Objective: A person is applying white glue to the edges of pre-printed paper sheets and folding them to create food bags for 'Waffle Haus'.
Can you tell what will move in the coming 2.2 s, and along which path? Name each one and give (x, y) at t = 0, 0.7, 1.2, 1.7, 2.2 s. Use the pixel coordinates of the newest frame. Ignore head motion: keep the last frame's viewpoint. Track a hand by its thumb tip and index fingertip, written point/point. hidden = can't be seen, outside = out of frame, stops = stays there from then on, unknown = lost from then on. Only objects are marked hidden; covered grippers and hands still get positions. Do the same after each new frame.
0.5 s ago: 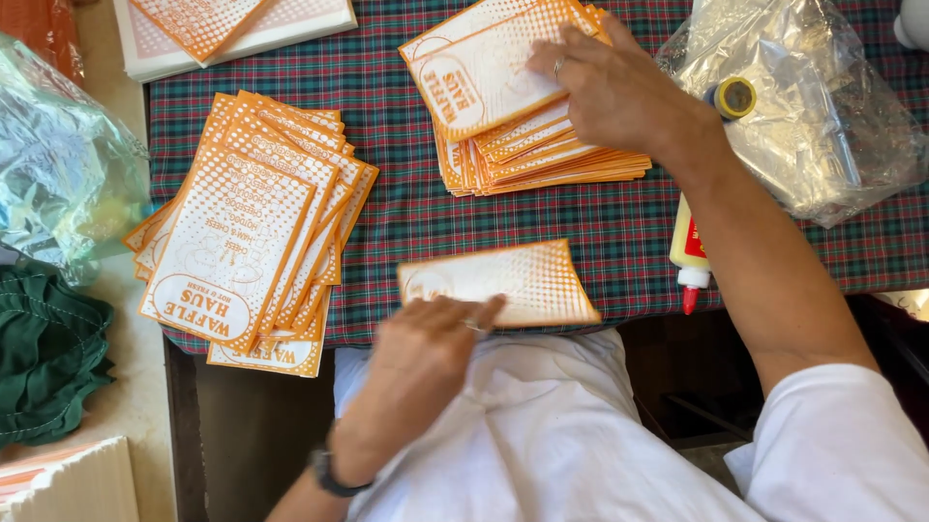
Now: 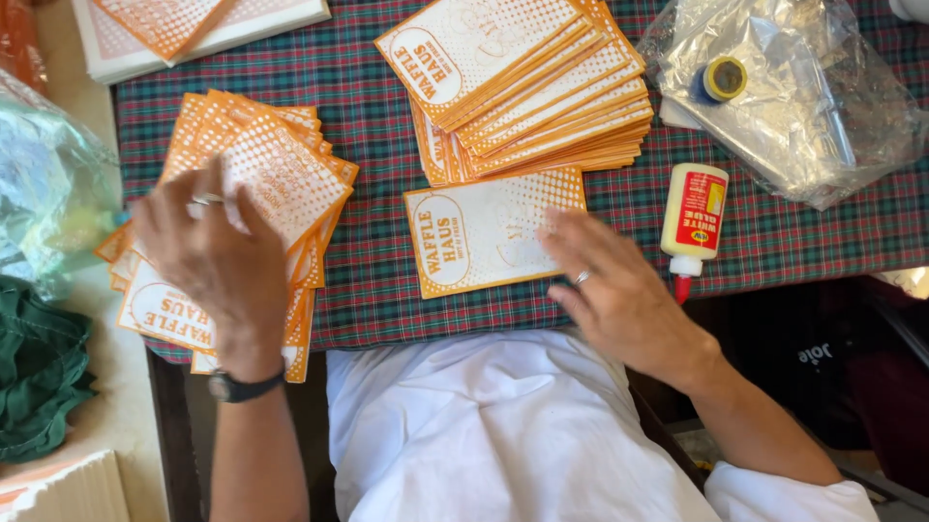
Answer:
white glue bottle with red cap: (694, 220) (698, 212) (702, 209) (662, 204) (649, 169)
left hand: (225, 177)/(220, 158) (492, 257)/(491, 254) (536, 274)/(557, 256) (553, 257)/(533, 202) (563, 288)/(533, 198)
right hand: (553, 288)/(539, 238) (682, 217)/(665, 186) (701, 215)/(723, 192) (654, 221)/(691, 198) (641, 185)/(678, 164)

